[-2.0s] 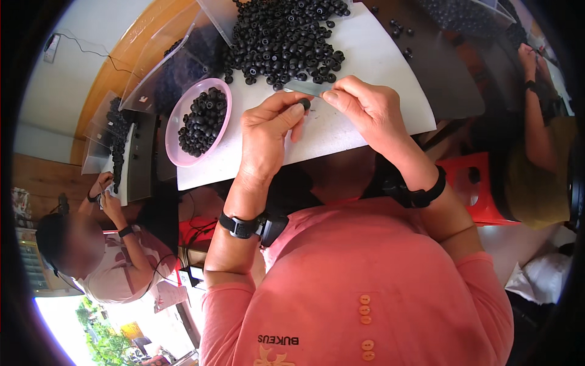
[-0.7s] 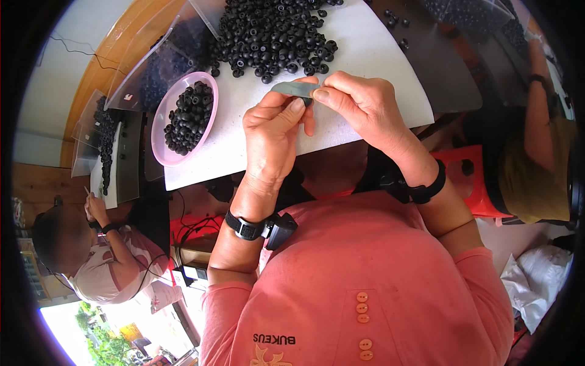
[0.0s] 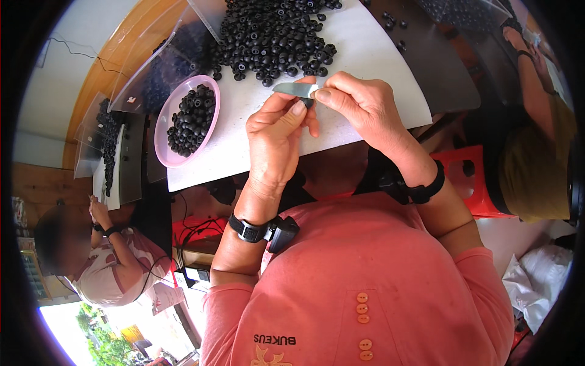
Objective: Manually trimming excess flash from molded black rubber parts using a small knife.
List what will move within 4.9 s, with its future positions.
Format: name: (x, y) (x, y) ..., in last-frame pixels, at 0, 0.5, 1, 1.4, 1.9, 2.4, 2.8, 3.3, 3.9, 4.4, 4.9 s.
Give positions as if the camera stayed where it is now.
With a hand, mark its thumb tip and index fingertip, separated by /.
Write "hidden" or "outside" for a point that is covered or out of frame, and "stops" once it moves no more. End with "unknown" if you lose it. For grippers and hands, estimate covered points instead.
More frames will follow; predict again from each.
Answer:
small metal knife: (303, 90) (319, 94) (336, 71) (333, 77) (326, 79) (319, 80) (303, 90) (303, 85) (301, 91) stops
black rubber part: (307, 102) (263, 97) hidden hidden hidden hidden hidden hidden hidden hidden hidden
black rubber part: hidden hidden (268, 82) (269, 92) (266, 88) (275, 87) (302, 100) (302, 100) (303, 103) stops
left hand: (301, 103)/(308, 82) (264, 103)/(268, 86) (260, 95)/(258, 86) (266, 99)/(271, 86) (274, 93)/(261, 90) (279, 94)/(276, 89) (298, 101)/(301, 94) (293, 99)/(298, 93) (295, 101)/(301, 95) (298, 104)/(303, 82) (297, 106)/(302, 84)
right hand: (319, 93)/(331, 99) (330, 95)/(334, 99) (348, 80)/(344, 84) (348, 85)/(344, 85) (339, 86)/(339, 87) (332, 85)/(336, 86) (317, 94)/(330, 95) (319, 91)/(332, 94) (316, 95)/(330, 99) (316, 94)/(329, 100) (315, 96)/(333, 104)

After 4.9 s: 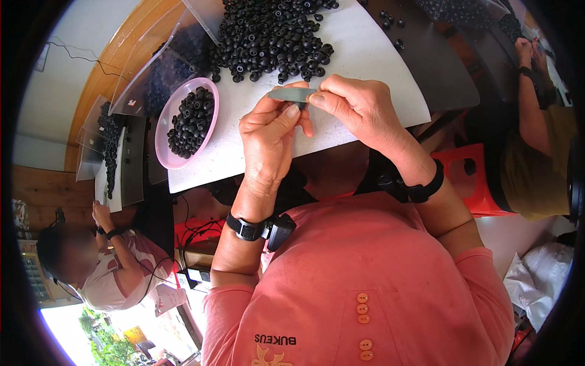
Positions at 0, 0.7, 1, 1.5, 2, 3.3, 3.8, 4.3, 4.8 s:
small metal knife: (299, 95) (300, 92) (297, 98) (361, 55) (384, 55) (359, 58) (331, 73) (308, 92) (303, 92)
black rubber part: (300, 105) (296, 102) (291, 107) (183, 105) hidden hidden hidden hidden hidden
black rubber part: hidden hidden hidden hidden hidden (270, 122) (264, 120) (278, 111) (303, 104)
left hand: (297, 106)/(302, 85) (294, 105)/(297, 80) (290, 105)/(296, 85) (181, 113)/(180, 98) (347, 81)/(335, 43) (272, 132)/(265, 123) (262, 126)/(260, 119) (278, 115)/(280, 111) (299, 106)/(303, 99)
right hand: (315, 97)/(332, 104) (318, 95)/(330, 99) (313, 102)/(328, 105) (370, 63)/(355, 75) (391, 63)/(371, 72) (370, 67)/(355, 75) (344, 79)/(338, 86) (321, 96)/(331, 96) (321, 96)/(331, 98)

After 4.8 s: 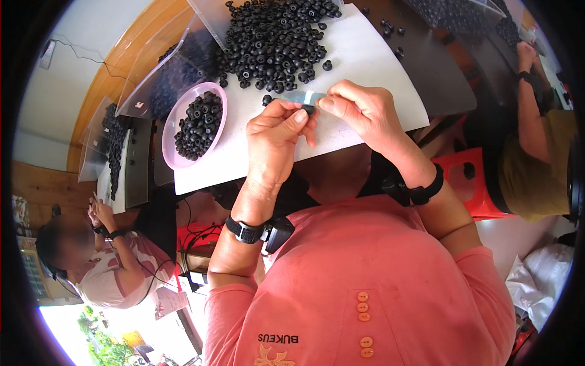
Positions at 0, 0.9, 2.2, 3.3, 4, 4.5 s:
small metal knife: (308, 98) (304, 98) (305, 99) (344, 81) (334, 84) (307, 92)
black rubber part: (308, 109) (306, 109) (302, 108) (203, 107) hidden hidden
black rubber part: (283, 113) (283, 113) (283, 113) (283, 113) (293, 108) (306, 109)
left hand: (304, 110)/(307, 104) (300, 111)/(304, 103) (302, 112)/(305, 88) (208, 115)/(208, 99) (290, 119)/(293, 107) (304, 111)/(310, 102)
right hand: (324, 101)/(333, 104) (321, 103)/(333, 104) (321, 103)/(335, 108) (352, 90)/(349, 102) (349, 91)/(345, 97) (324, 97)/(336, 104)

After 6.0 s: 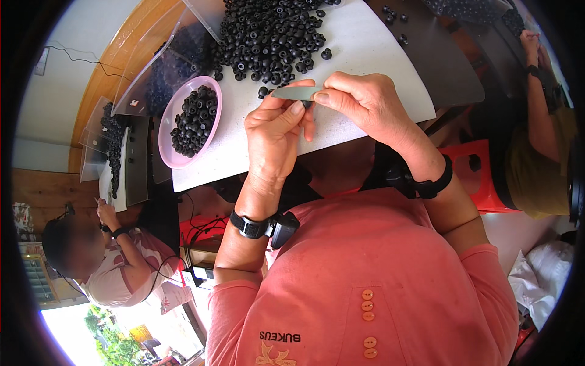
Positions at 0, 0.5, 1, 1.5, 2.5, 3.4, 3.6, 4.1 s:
small metal knife: (303, 93) (305, 92) (305, 87) (304, 92) (335, 75) (303, 85) (304, 86) (303, 90)
black rubber part: (285, 105) (285, 105) (285, 105) (285, 105) (285, 105) (298, 101) (302, 100) (304, 101)
left hand: (301, 103)/(306, 84) (303, 99)/(310, 84) (294, 99)/(302, 79) (295, 102)/(303, 85) (268, 119)/(265, 108) (294, 105)/(300, 95) stops
right hand: (319, 96)/(342, 102) (322, 96)/(340, 102) (322, 93)/(336, 97) (320, 96)/(337, 101) (347, 81)/(345, 87) (320, 90)/(336, 95) (319, 91)/(334, 96) (318, 95)/(334, 99)

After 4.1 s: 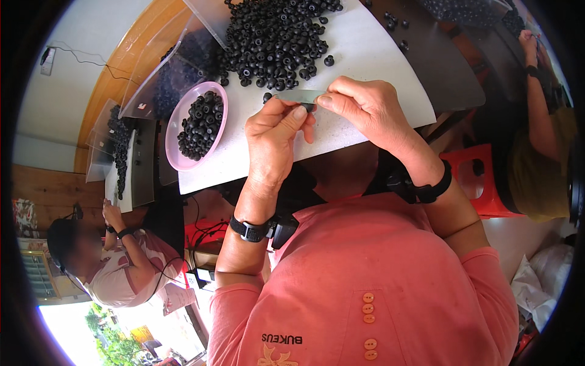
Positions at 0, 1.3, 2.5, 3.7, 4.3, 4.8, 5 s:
small metal knife: (307, 96) (308, 100) (313, 92) (379, 62) (384, 54) (380, 55) (377, 57)
black rubber part: (308, 107) (309, 110) (307, 105) (204, 104) hidden hidden hidden
black rubber part: (329, 60) (329, 60) (329, 60) (329, 60) (334, 62) (327, 84) (324, 95)
left hand: (302, 108)/(307, 104) (303, 110)/(309, 87) (305, 107)/(309, 85) (202, 112)/(204, 100) (329, 67)/(331, 58) (311, 108)/(331, 99) (311, 108)/(311, 98)
right hand: (322, 101)/(337, 105) (323, 103)/(340, 107) (329, 98)/(341, 104) (387, 62)/(368, 79) (394, 68)/(376, 78) (388, 67)/(372, 80) (388, 68)/(370, 79)

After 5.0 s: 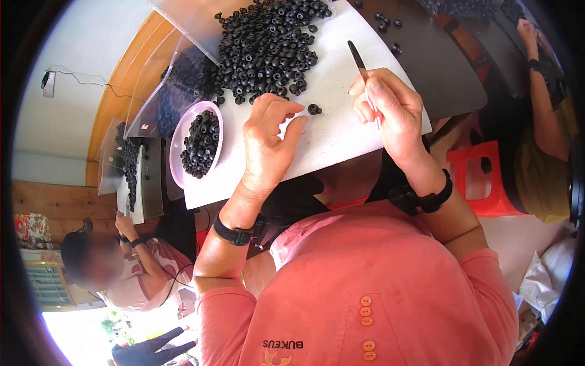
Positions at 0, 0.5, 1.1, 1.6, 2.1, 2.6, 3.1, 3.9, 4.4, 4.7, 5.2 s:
small metal knife: (361, 69) (355, 71) (345, 71) (328, 79) (315, 87) (297, 102) (293, 111) (286, 117) stops
black rubber part: (314, 110) (305, 107) (306, 105) (299, 111) (299, 114) (301, 120) (300, 120) (289, 125) (284, 127) stops
left hand: (301, 124)/(301, 114) (304, 113)/(300, 110) (304, 111)/(303, 102) (296, 117)/(299, 110) (296, 119)/(293, 113) (300, 126)/(300, 116) (300, 124)/(301, 113) (295, 123)/(296, 116) stops
right hand: (373, 80)/(356, 93) (367, 81)/(353, 93) (360, 82)/(347, 94) (348, 89)/(338, 99) (330, 97)/(335, 103) (317, 108)/(326, 108) (307, 114)/(327, 115) (303, 121)/(325, 118) (303, 122)/(324, 119) (303, 122)/(323, 119) (303, 127)/(322, 120)

